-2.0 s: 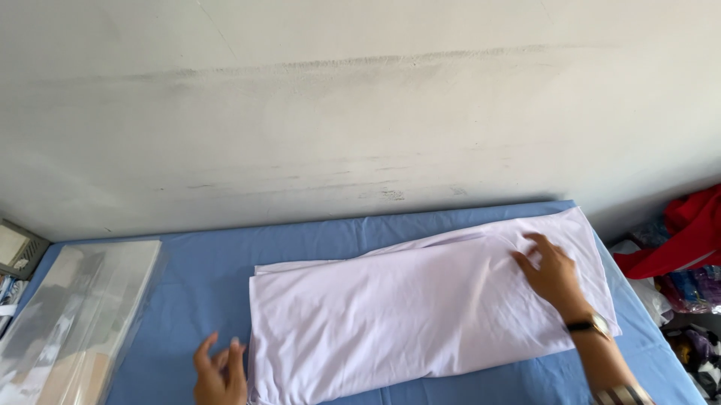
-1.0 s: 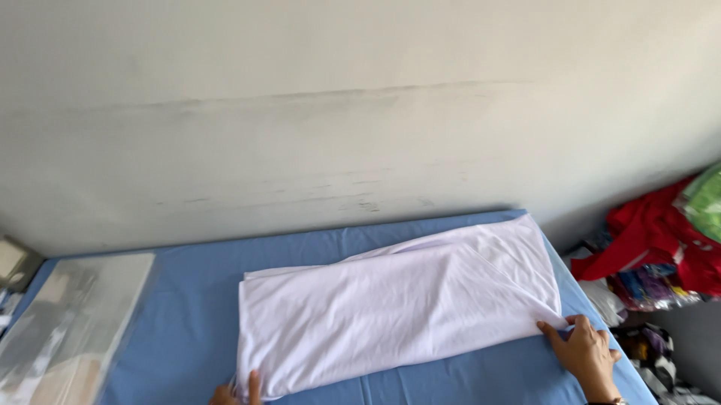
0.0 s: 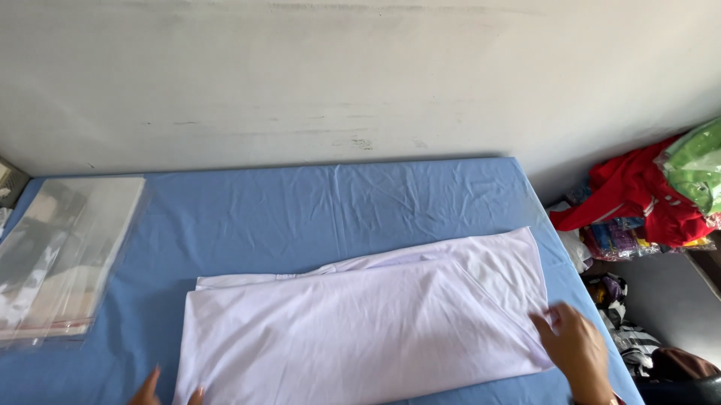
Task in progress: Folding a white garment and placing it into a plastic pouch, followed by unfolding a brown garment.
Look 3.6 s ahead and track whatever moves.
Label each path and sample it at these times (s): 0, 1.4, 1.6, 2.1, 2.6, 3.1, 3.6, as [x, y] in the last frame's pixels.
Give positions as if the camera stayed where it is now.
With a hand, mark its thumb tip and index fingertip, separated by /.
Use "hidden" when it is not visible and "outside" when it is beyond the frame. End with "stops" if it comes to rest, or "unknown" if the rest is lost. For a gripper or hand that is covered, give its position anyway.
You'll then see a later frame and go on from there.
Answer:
white garment with green emblem: [366, 328] [388, 308] [388, 308] [388, 308] [428, 292] [442, 288] [455, 290]
right hand: [531, 312]/[547, 319] [484, 319]/[491, 284] [447, 317]/[457, 279] [494, 243]/[504, 217] [518, 322]/[543, 315] [523, 318]/[544, 323] [522, 341]/[542, 334]

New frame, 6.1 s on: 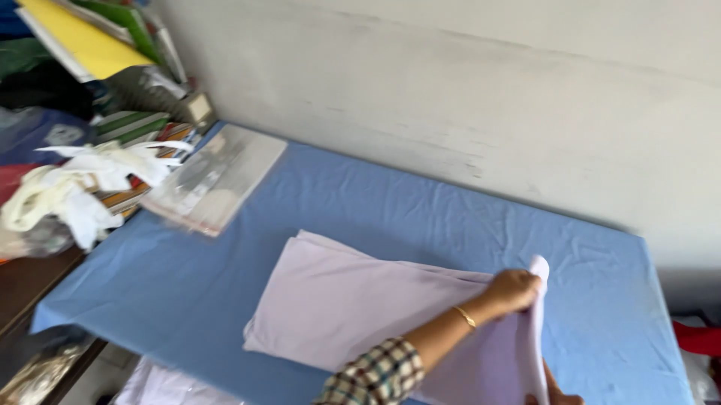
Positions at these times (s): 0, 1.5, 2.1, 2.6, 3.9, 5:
white garment with green emblem: [411, 321] [328, 305] [414, 257] [396, 329] stops
left hand: [537, 279]/[533, 299] [312, 252]/[312, 235] [329, 216]/[338, 216] [322, 304]/[333, 285] unknown
right hand: [531, 388]/[542, 355] [389, 277]/[410, 278] [436, 338]/[459, 350] outside [472, 367]/[489, 347] outside/[449, 380]

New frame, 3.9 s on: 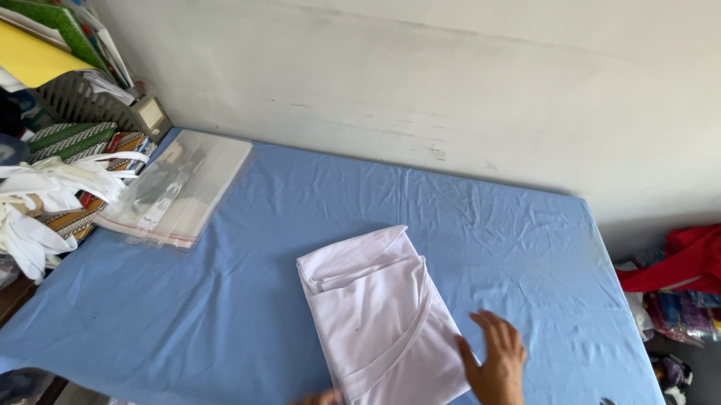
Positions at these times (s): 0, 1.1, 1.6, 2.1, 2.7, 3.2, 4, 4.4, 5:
white garment with green emblem: [377, 317] [380, 312] [373, 292] [369, 290] [377, 329] [382, 327] [385, 329] [384, 325] [376, 332]
right hand: [454, 340]/[467, 319] [447, 392]/[436, 355] [422, 274]/[409, 272] [409, 253]/[408, 252] [467, 364]/[483, 377] [484, 361]/[489, 372] [438, 293]/[440, 291] [429, 282]/[435, 294] [440, 313]/[454, 316]

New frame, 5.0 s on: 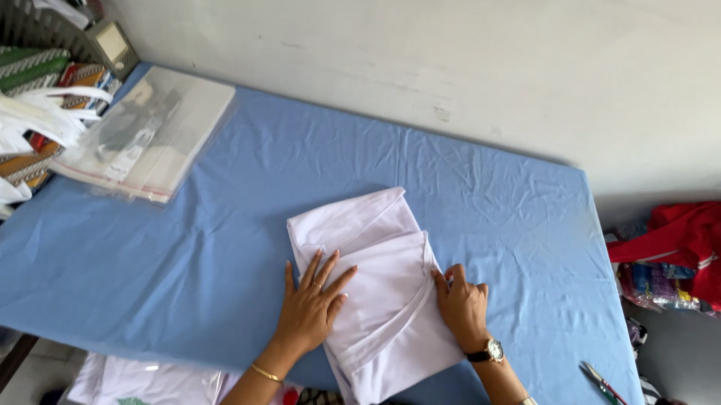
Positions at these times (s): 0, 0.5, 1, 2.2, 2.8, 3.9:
white garment with green emblem: [370, 292] [378, 291] [374, 292] [368, 263] [366, 236] [378, 238]
left hand: [346, 296]/[355, 266] [350, 339]/[353, 310] outside [354, 339]/[358, 305] [313, 223]/[288, 216] [339, 231]/[328, 212]
right hand: [435, 275]/[448, 279] outside/[358, 381] [378, 372]/[374, 355] [431, 250]/[420, 246] [383, 188]/[388, 192] [423, 225]/[430, 212]

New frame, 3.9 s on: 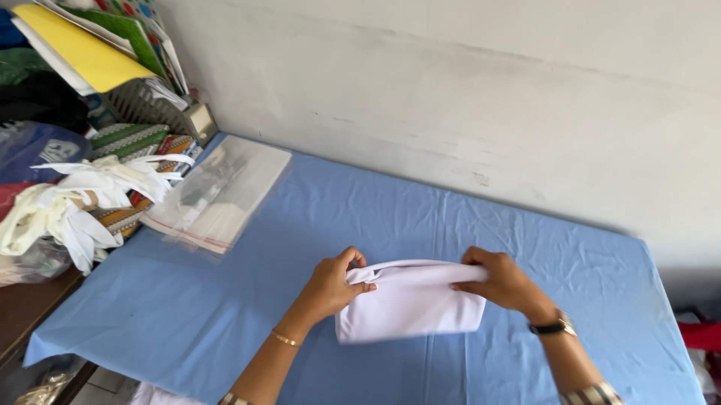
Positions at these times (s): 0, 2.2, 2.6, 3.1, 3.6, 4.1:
white garment with green emblem: [411, 299] [437, 355] [437, 355] [437, 355] [437, 375] [450, 372]
clear plastic pouch: hidden [225, 189] [303, 252] [306, 265] [308, 274] [308, 274]
left hand: [372, 290]/[364, 271] [202, 231]/[200, 230] [341, 291]/[342, 290] [353, 310]/[351, 307] [382, 373]/[355, 357] [409, 350]/[381, 348]
right hand: [457, 289]/[465, 276] [442, 382]/[434, 349] [439, 403]/[442, 345] [441, 401]/[441, 345] [426, 344]/[432, 312] [442, 346]/[452, 328]

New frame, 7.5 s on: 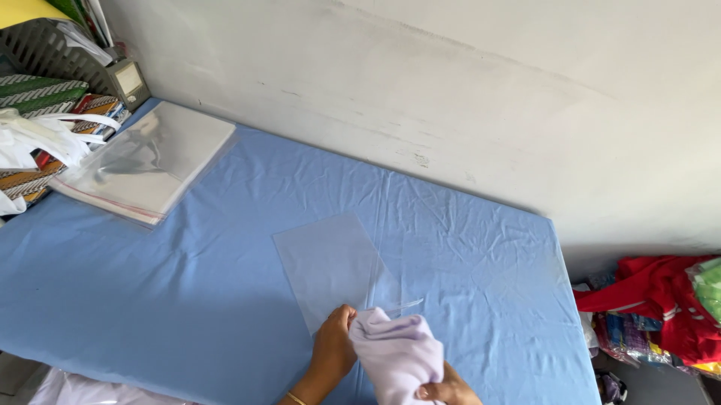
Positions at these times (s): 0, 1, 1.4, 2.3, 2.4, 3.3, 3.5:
white garment with green emblem: [400, 358] [400, 358] [398, 359] [423, 365] [415, 364] [406, 343] [401, 336]
clear plastic pouch: [336, 273] [330, 273] [324, 272] [324, 281] [325, 278] [346, 270] [359, 256]
left hand: [359, 335]/[356, 329] [356, 317]/[358, 321] [353, 336]/[357, 310] [372, 352]/[364, 332] [374, 352]/[363, 336] [386, 359]/[389, 323] [416, 363]/[419, 345]
right hand: [412, 385]/[406, 349] [408, 367]/[409, 359] [404, 366]/[402, 354] [436, 381]/[427, 356] [428, 376]/[420, 354] [397, 371]/[442, 337] [424, 351]/[456, 324]

